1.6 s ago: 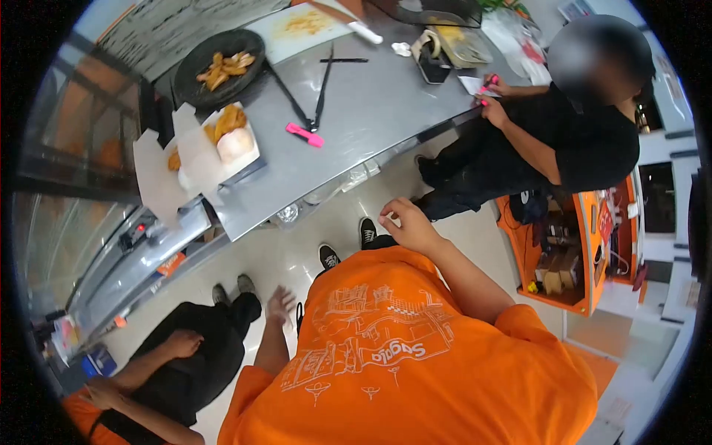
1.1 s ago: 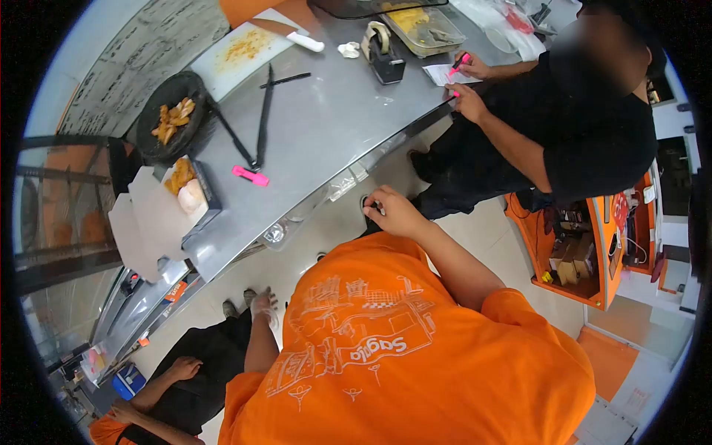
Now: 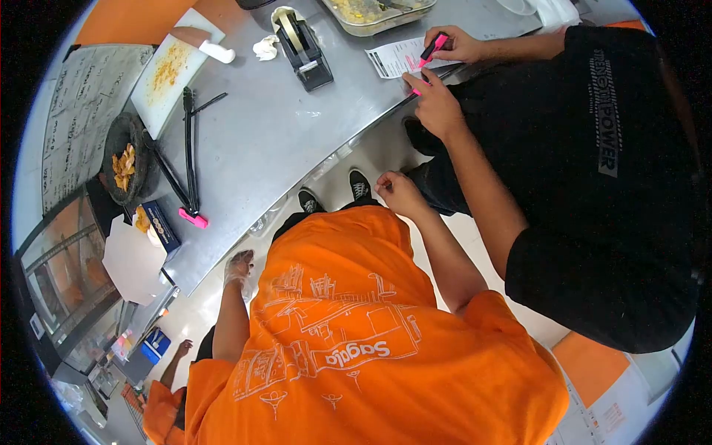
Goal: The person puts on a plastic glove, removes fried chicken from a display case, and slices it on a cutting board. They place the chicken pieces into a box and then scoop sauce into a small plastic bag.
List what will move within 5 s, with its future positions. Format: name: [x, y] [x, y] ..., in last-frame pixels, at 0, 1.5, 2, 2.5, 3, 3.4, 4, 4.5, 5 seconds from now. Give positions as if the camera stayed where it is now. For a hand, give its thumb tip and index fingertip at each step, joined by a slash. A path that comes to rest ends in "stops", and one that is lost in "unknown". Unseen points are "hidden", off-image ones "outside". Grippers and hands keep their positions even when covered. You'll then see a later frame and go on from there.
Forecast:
left hand: [251, 251]/[251, 252] [256, 255]/[254, 256] [257, 259]/[255, 259] [257, 255]/[255, 257] [253, 239]/[251, 244] [257, 260]/[258, 260] [266, 260]/[266, 263] [306, 240]/[303, 239] [377, 270]/[372, 260]
right hand: [376, 188]/[381, 185] [373, 183]/[377, 180] [372, 183]/[377, 180] [378, 195]/[384, 191] [362, 259]/[369, 254] [358, 286]/[368, 280] [373, 312]/[382, 307] [436, 337]/[440, 334] [523, 315]/[522, 312]

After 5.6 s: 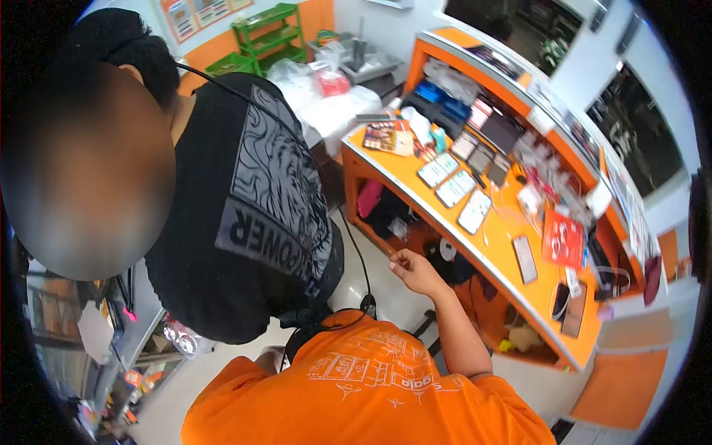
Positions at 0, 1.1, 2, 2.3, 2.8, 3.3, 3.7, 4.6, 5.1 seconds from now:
clear sauce packet: hidden hidden [252, 25] [249, 19] [241, 8] [251, 20] [251, 20] [251, 20] hidden
left hand: [288, 357]/[287, 352] [219, 223]/[224, 217] [164, 255]/[161, 247] [158, 279]/[152, 269] [175, 277]/[169, 278] [161, 285]/[159, 281] [157, 290]/[154, 283] [284, 303]/[284, 301] [417, 329]/[415, 324]
right hand: [390, 267]/[393, 262] [315, 182]/[317, 182] [256, 17]/[257, 15] [252, 8]/[253, 9] outside [268, 43]/[272, 44] [280, 81]/[281, 82] [252, 122]/[247, 127] [308, 249]/[304, 249]

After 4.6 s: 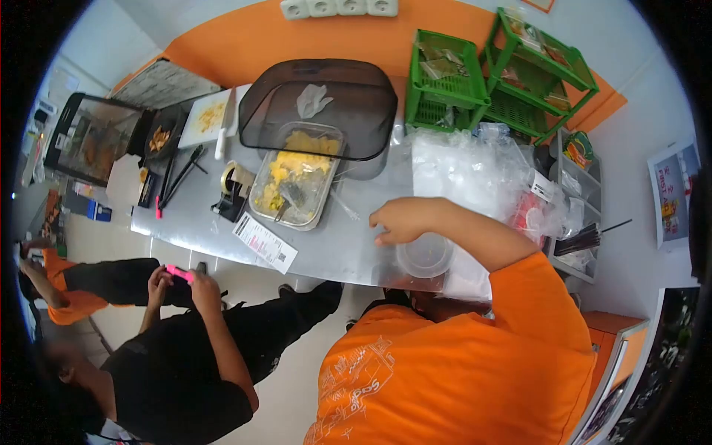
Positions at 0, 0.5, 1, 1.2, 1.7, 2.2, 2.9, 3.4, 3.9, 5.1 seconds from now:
steel pan lid with knob: hidden hidden hidden hidden hidden hidden hidden hidden [64, 170] [72, 152]
left hand: [269, 352]/[272, 347] [331, 426]/[334, 423] [259, 419]/[264, 415] [228, 411]/[232, 407] [240, 435]/[246, 435] [165, 403]/[170, 404] [136, 377]/[139, 376] [102, 325]/[103, 324] [88, 284]/[90, 285] [79, 215]/[80, 217]
right hand: [379, 244]/[375, 227] [302, 388]/[305, 375] [291, 364]/[297, 355] [265, 364]/[270, 356] [193, 366]/[197, 361] [175, 369]/[179, 365] [117, 318]/[119, 314] [105, 289]/[107, 290] [93, 247]/[95, 245] [74, 151]/[74, 150]

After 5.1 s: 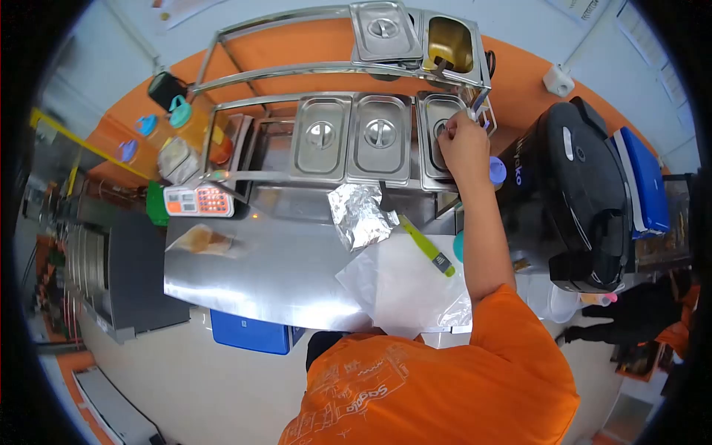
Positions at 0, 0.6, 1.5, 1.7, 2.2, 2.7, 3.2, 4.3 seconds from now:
steel pan lid with knob: [384, 30] [384, 30] [388, 27] outside [263, 126] [282, 254] stops
left hand: [299, 389]/[304, 390] [269, 347]/[270, 350] [270, 342]/[277, 352] [270, 342]/[277, 351] [274, 335]/[278, 340] [262, 338]/[265, 342] [205, 293]/[206, 304] [273, 271]/[266, 251]
right hand: [445, 131]/[453, 127] [455, 140]/[463, 136] [381, 20]/[391, 13] outside [267, 118]/[264, 106] [281, 266]/[281, 260] [293, 285]/[289, 278] [451, 293]/[455, 287]

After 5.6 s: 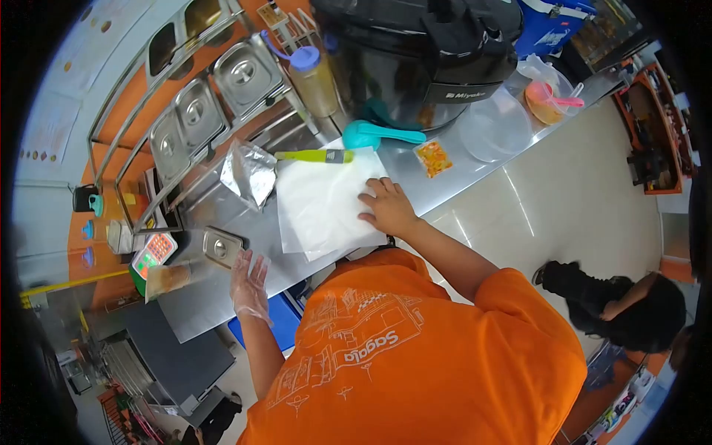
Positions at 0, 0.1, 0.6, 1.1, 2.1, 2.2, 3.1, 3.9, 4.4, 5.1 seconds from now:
small clear plastic bag: hidden hidden hidden hidden [500, 93] [500, 92] [495, 84] [499, 85] [502, 79] [507, 71]
left hand: [244, 262]/[240, 253] [239, 267]/[237, 256] [247, 272]/[245, 263] [317, 269]/[307, 266] [315, 270]/[306, 264] [316, 270]/[307, 264] [319, 271]/[308, 270] [321, 279]/[312, 276] stops
right hand: [362, 215]/[363, 195] [365, 211]/[368, 193] [528, 69]/[521, 59] [490, 87]/[482, 75] [492, 82]/[487, 74] [493, 80]/[488, 74] [491, 76]/[494, 79] [492, 85]/[489, 81] [499, 83]/[500, 82] [501, 62]/[503, 62]

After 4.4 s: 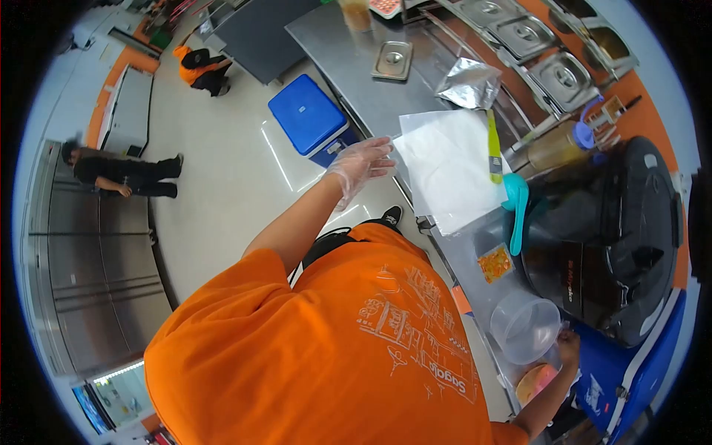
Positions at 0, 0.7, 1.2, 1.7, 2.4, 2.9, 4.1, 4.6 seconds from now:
small clear plastic bag: [562, 340] [571, 344] [589, 352] [467, 196] [429, 99] [434, 92] [424, 101] [425, 98]
left hand: [388, 147]/[387, 142] [383, 147]/[384, 142] [405, 143]/[406, 137] [456, 183]/[455, 183] [425, 91]/[429, 98] [429, 86]/[429, 93] [426, 105]/[415, 110] [422, 96]/[414, 105]
right hand: [559, 337]/[559, 339] [579, 338]/[579, 340] [596, 368]/[598, 366] [482, 206]/[488, 213] [427, 105]/[432, 106] [426, 97]/[428, 100] [421, 105]/[427, 90] [423, 100]/[439, 93]

